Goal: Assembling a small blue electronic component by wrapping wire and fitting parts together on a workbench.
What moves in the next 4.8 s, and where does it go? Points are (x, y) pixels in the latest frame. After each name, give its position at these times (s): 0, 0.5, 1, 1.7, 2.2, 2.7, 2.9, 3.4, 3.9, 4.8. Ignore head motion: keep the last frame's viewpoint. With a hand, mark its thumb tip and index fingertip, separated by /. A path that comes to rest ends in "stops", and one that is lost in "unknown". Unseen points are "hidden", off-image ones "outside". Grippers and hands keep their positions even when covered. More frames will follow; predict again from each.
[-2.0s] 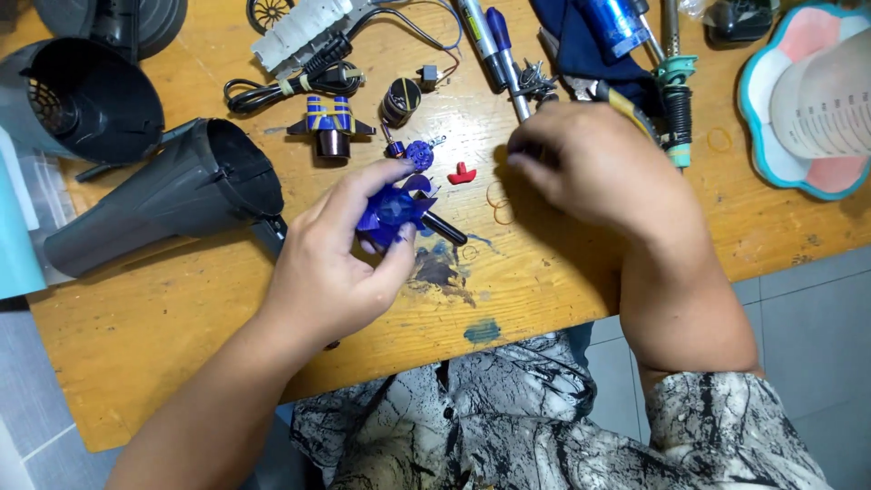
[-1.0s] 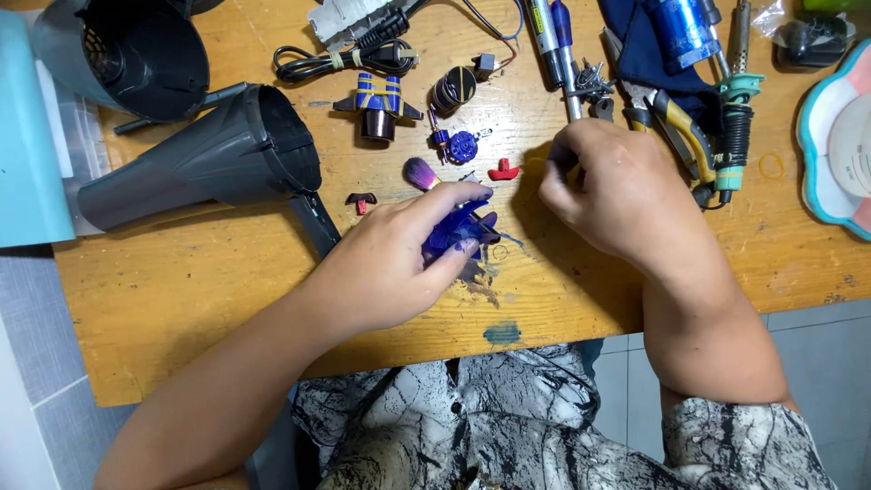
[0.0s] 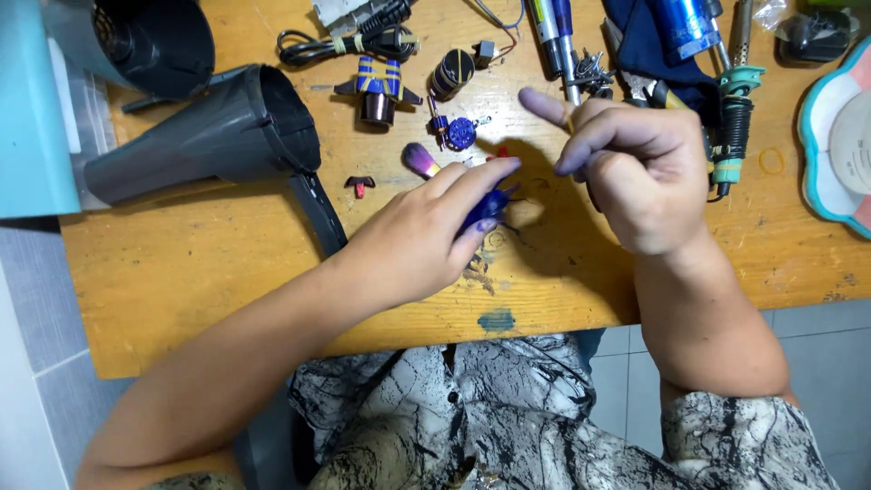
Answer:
blue plastic fan impeller: (486, 208) (521, 178) stops
blue cylindrical motor housing with yellow bands: (452, 72) (464, 66) (462, 145) (479, 171) (478, 191) (477, 189) (481, 188) (490, 202) (487, 200) (488, 210)
yellow rubber band: (568, 120) (592, 112) (556, 167) (500, 186) (497, 191) (530, 164) (534, 203) hidden hidden hidden
left hand: (483, 227)/(512, 156) (474, 107)/(437, 60) (441, 144)/(478, 105) (471, 195)/(494, 157) (479, 221)/(496, 160) (477, 220)/(490, 154) (481, 215)/(487, 152) (489, 234)/(495, 165) (486, 231)/(493, 162) (488, 240)/(501, 179)
right hand: (592, 152)/(559, 168) (603, 103)/(595, 49) (534, 189)/(651, 95) (487, 211)/(539, 145) (481, 222)/(515, 163) (508, 209)/(520, 190) (524, 212)/(554, 176) (527, 218)/(548, 203) (506, 220)/(524, 204) (511, 219)/(526, 219)

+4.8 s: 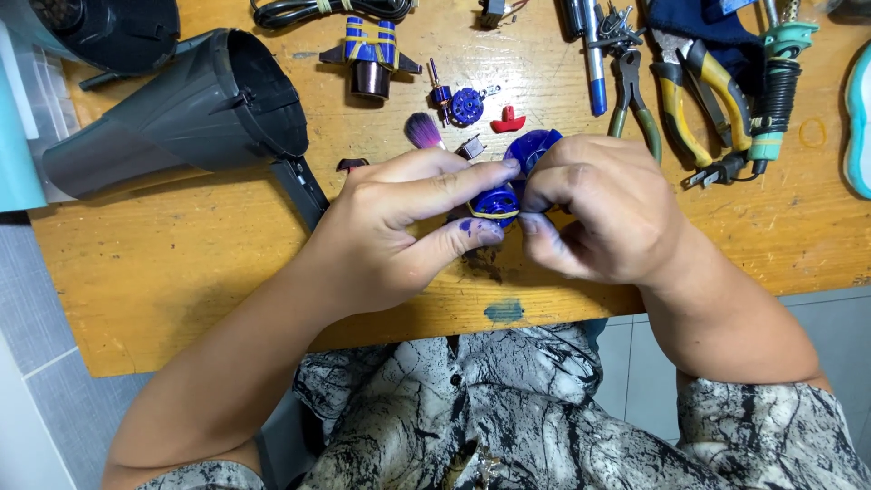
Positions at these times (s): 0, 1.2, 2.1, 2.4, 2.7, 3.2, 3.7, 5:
blue cylindrical motor housing with yellow bands: (494, 203) (479, 159) (502, 198) (504, 197) (504, 192) (506, 195) (508, 202) (465, 162)
yellow rubber band: hidden (562, 123) (515, 187) (513, 191) (515, 185) (514, 188) (508, 218) (483, 185)
left hand: (494, 235)/(509, 166) (479, 202)/(474, 123) (478, 223)/(489, 151) (476, 220)/(490, 156) (475, 215)/(493, 150) (473, 208)/(496, 156) (467, 208)/(513, 171) (474, 196)/(455, 119)
right hand: (520, 210)/(536, 209) (577, 114)/(576, 75) (499, 244)/(572, 91) (504, 235)/(554, 107) (508, 226)/(550, 100) (504, 223)/(537, 108) (503, 230)/(524, 113) (511, 226)/(503, 224)

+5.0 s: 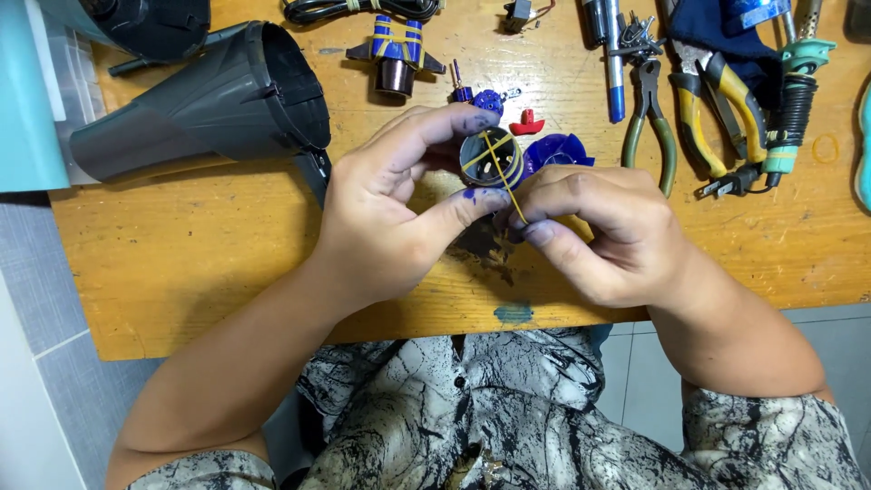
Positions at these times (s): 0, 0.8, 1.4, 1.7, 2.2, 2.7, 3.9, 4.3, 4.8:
blue cylindrical motor housing with yellow bands: (490, 158) (514, 196) (492, 150) (485, 149) (486, 153) (486, 152) (489, 165) (500, 189) (507, 228)
yellow rubber band: (506, 182) (545, 196) (508, 182) (495, 171) (492, 173) (499, 195) (489, 186) (489, 193) (530, 214)
left hand: (497, 192)/(483, 115) (509, 235)/(512, 155) (496, 198)/(489, 111) (485, 186)/(481, 104) (484, 182)/(486, 106) (490, 195)/(481, 105) (477, 193)/(498, 115) (478, 209)/(509, 138) (480, 246)/(525, 181)
right hand: (533, 223)/(523, 222) (571, 236)/(551, 234) (528, 235)/(519, 230) (512, 230)/(511, 232) (502, 228)/(499, 226) (528, 253)/(511, 247) (514, 228)/(503, 228) (521, 215)/(514, 213) (545, 215)/(555, 216)

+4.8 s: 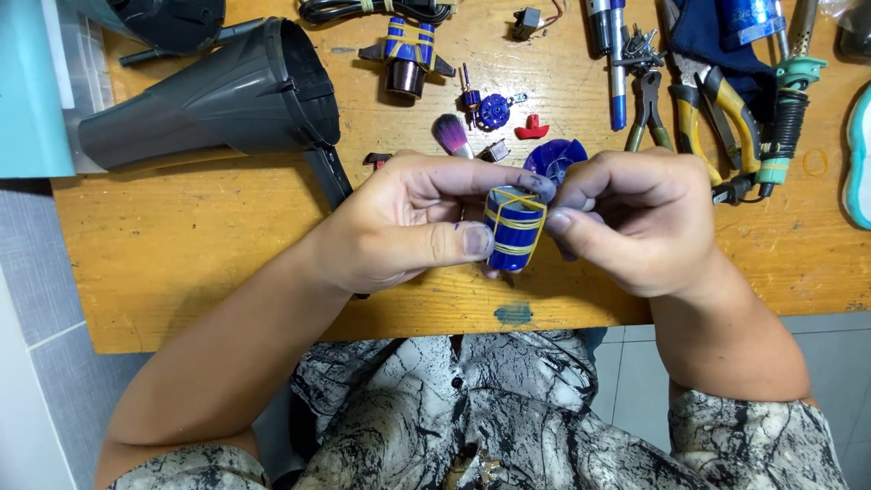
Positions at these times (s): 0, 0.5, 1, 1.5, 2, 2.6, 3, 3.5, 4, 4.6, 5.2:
blue cylindrical motor housing with yellow bands: (513, 227) (519, 236) (522, 253) (519, 242) (517, 249) (516, 242) (518, 235) (511, 200) (507, 175) (503, 165) (491, 154)
yellow rubber band: (533, 215) (525, 216) (530, 245) (527, 236) (529, 240) (537, 233) (536, 225) (535, 194) (533, 182) (523, 182) (507, 179)
left hand: (487, 244)/(531, 183) (495, 251)/(549, 199) (504, 274)/(534, 221) (505, 265)/(536, 213) (504, 266)/(533, 224) (503, 265)/(532, 220) (506, 263)/(538, 208) (508, 231)/(526, 174) (507, 207)/(505, 149) (509, 202)/(500, 140) (497, 181)/(494, 128)
right hand: (549, 216)/(558, 218) (548, 219)/(562, 218) (533, 239)/(548, 239) (529, 228)/(547, 233) (547, 229)/(551, 242) (556, 216)/(556, 237) (557, 207)/(554, 231) (580, 188)/(548, 189) (568, 214)/(583, 206) (557, 224)/(565, 228) (537, 232)/(550, 233)

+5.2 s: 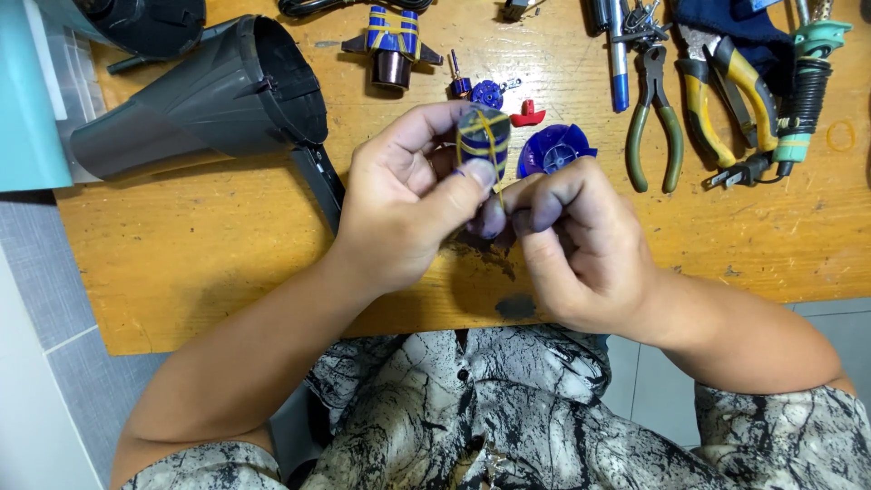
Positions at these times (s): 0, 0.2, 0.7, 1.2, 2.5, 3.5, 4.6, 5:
blue cylindrical motor housing with yellow bands: (482, 143) (469, 135) (486, 158) (496, 159) (480, 166) (495, 159) (502, 159) (478, 140)
yellow rubber band: (495, 170) (477, 161) (479, 167) (487, 149) (508, 157) (625, 91) (574, 134) (630, 122)
left hand: (488, 172)/(485, 116) (468, 154)/(476, 102) (469, 177)/(500, 125) (496, 187)/(519, 124) (486, 173)/(520, 154) (498, 207)/(504, 117) (505, 199)/(476, 150) (491, 183)/(454, 127)
right hand: (528, 225)/(543, 226) (515, 227)/(529, 231) (515, 218)/(543, 177) (507, 193)/(533, 139) (513, 188)/(525, 188) (601, 158)/(622, 118) (532, 177)/(548, 163) (619, 122)/(646, 87)

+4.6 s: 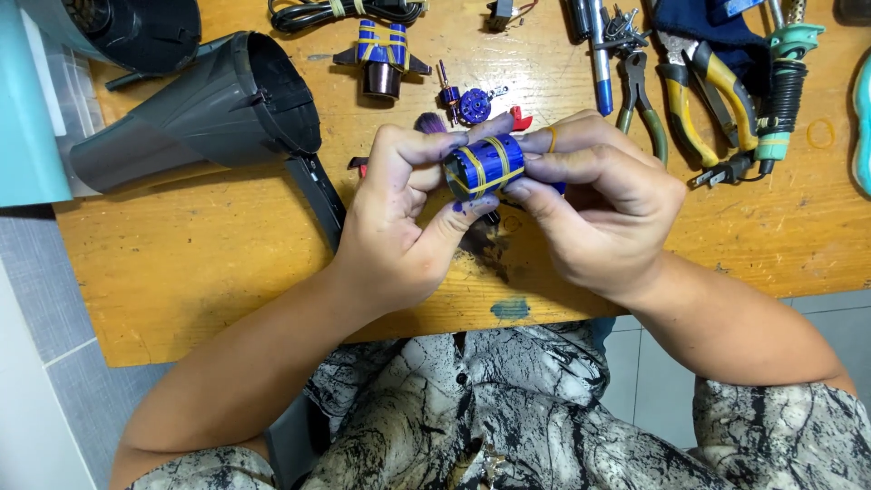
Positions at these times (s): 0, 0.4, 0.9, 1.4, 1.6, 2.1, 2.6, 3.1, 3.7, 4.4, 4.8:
blue cylindrical motor housing with yellow bands: (485, 165) (459, 147) (494, 157) (508, 179) (511, 185) (509, 194) (514, 203) (512, 201) (488, 176) (448, 149) (476, 161)
yellow rubber band: (553, 139) (604, 127) (536, 168) (530, 178) (530, 175) (521, 175) (521, 202) (516, 202) (487, 177) (458, 187) (474, 177)
left hand: (488, 203)/(459, 156) (474, 188)/(435, 135) (477, 194)/(494, 140) (492, 219)/(489, 168) (494, 221)/(490, 171) (483, 228)/(491, 137) (475, 214)/(515, 161) (474, 209)/(520, 160) (488, 212)/(493, 142) (459, 198)/(448, 111) (484, 206)/(470, 120)
right hand: (514, 181)/(529, 168) (594, 127)/(617, 93) (496, 222)/(598, 128) (493, 227)/(568, 165) (491, 231)/(560, 167) (502, 221)/(559, 154) (510, 240)/(566, 143) (505, 238)/(555, 139) (510, 210)/(538, 161) (498, 224)/(495, 216) (505, 199)/(506, 208)

